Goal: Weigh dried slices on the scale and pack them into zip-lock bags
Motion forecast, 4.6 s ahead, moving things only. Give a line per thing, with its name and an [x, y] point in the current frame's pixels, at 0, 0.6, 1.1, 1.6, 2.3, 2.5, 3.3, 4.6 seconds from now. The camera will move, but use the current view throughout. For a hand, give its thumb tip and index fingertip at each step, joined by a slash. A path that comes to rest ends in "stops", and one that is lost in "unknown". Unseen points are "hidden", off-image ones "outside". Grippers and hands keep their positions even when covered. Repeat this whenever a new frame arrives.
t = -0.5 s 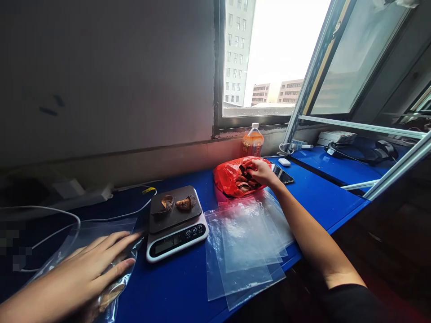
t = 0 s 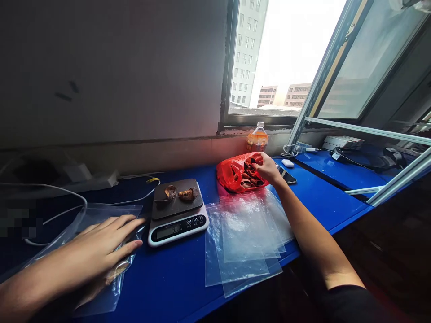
left hand: [137, 236]/[143, 222] [134, 246]/[141, 225] [138, 247]/[143, 226] [140, 248]/[147, 229] [140, 250]/[149, 233] [139, 249]/[148, 231] [143, 254]/[150, 236] [142, 256]/[149, 234]
right hand: [254, 165]/[251, 158] [258, 160]/[256, 157] [257, 161]/[257, 160] [253, 171]/[250, 171] [250, 176]/[247, 172] [251, 171]/[249, 169] [202, 202]/[197, 201] [262, 172]/[256, 171]

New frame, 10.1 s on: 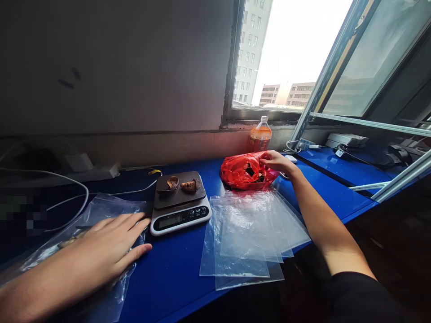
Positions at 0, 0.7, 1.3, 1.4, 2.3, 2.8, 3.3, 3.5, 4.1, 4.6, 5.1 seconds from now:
small dried slice: hidden [256, 154] [193, 192] [188, 194] [169, 199] [175, 199] [177, 201] [178, 197] [174, 199] stops
right hand: [260, 163]/[259, 165] [256, 160]/[258, 159] [203, 188]/[201, 192] [198, 190]/[195, 196] [188, 192]/[182, 194] [186, 189]/[179, 192] [191, 195]/[184, 200] [193, 197]/[180, 198] [223, 207]/[228, 205] [215, 195]/[214, 196] [185, 196]/[184, 197]

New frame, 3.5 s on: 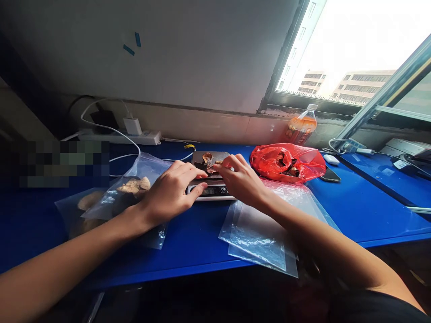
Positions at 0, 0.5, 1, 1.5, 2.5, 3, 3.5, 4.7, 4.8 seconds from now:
clear zip-lock bag: [259, 228] [259, 228] [259, 228] [259, 228] [259, 228] [259, 228] [259, 228] [268, 218] [270, 219]
small dried slice: [213, 169] [211, 169] [211, 169] [211, 169] [203, 167] [206, 167] [210, 170] stops
left hand: [206, 184]/[208, 179] [195, 170]/[199, 173] [198, 173]/[199, 176] [198, 173]/[200, 178] [202, 173]/[202, 175] [202, 179]/[209, 173] [200, 179]/[207, 177] [193, 171]/[201, 170] [192, 169]/[200, 169]
right hand: [225, 173]/[213, 170] [252, 189]/[257, 187] [246, 176]/[243, 176] [217, 170]/[215, 171] [204, 175]/[204, 170] [215, 171]/[209, 172] [278, 138]/[275, 126] [259, 190]/[251, 182] [261, 189]/[251, 182]

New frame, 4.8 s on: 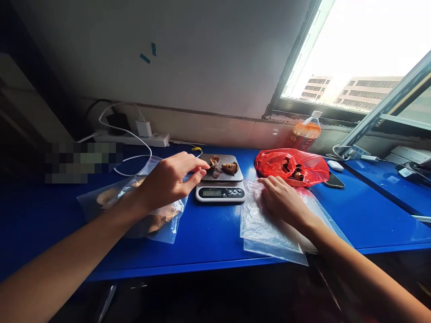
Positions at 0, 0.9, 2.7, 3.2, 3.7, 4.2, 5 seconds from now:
clear zip-lock bag: [273, 221] [200, 238] [222, 242] [219, 251] [214, 251] [206, 254] [211, 222]
oblong brown dried slice: [230, 168] hidden [234, 169] [226, 229] [222, 245] [215, 278] [218, 241]
curled brown dried slice: [214, 162] [214, 162] [214, 162] [214, 162] [214, 162] [205, 163] [212, 196]
small dried slice: [215, 173] [215, 173] [215, 173] [215, 173] [222, 177] [210, 254] [201, 245]
left hand: [202, 170]/[208, 171] [209, 181]/[209, 183] [211, 190]/[207, 193] [209, 194]/[207, 195] [205, 198]/[206, 198] [203, 196]/[202, 200] [203, 175]/[201, 179]
right hand: [264, 191]/[255, 185] [219, 181]/[220, 181] [236, 162]/[232, 168] [223, 173]/[222, 176] [219, 179]/[218, 177] [213, 168]/[206, 163] [221, 169]/[225, 187]

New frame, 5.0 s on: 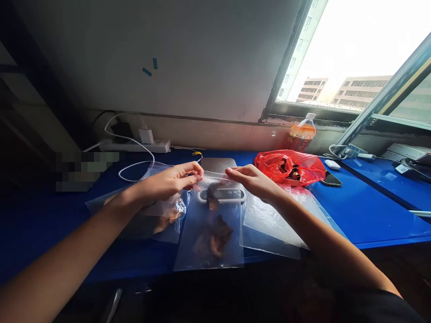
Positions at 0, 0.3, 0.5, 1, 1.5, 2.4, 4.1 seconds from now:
clear zip-lock bag: [212, 222] [206, 212] [207, 207] [220, 211] [224, 218] [172, 177] [172, 177]
oblong brown dried slice: [220, 240] [211, 233] [211, 230] [229, 234] [235, 238] [182, 179] [182, 179]
curled brown dried slice: [213, 197] [216, 200] [212, 201] [226, 206] [229, 212] [171, 176] hidden
small dried slice: [203, 244] [212, 220] [214, 220] [218, 217] [221, 221] [166, 182] hidden
left hand: [204, 178]/[201, 182] [196, 173]/[197, 171] [195, 170]/[195, 158] [202, 175]/[203, 165] [204, 177]/[200, 171] [160, 157]/[162, 148] [180, 177]/[182, 171]
right hand: [221, 172]/[225, 188] [228, 177]/[229, 179] [234, 175]/[230, 166] [219, 174]/[212, 165] [209, 179]/[203, 170] unknown

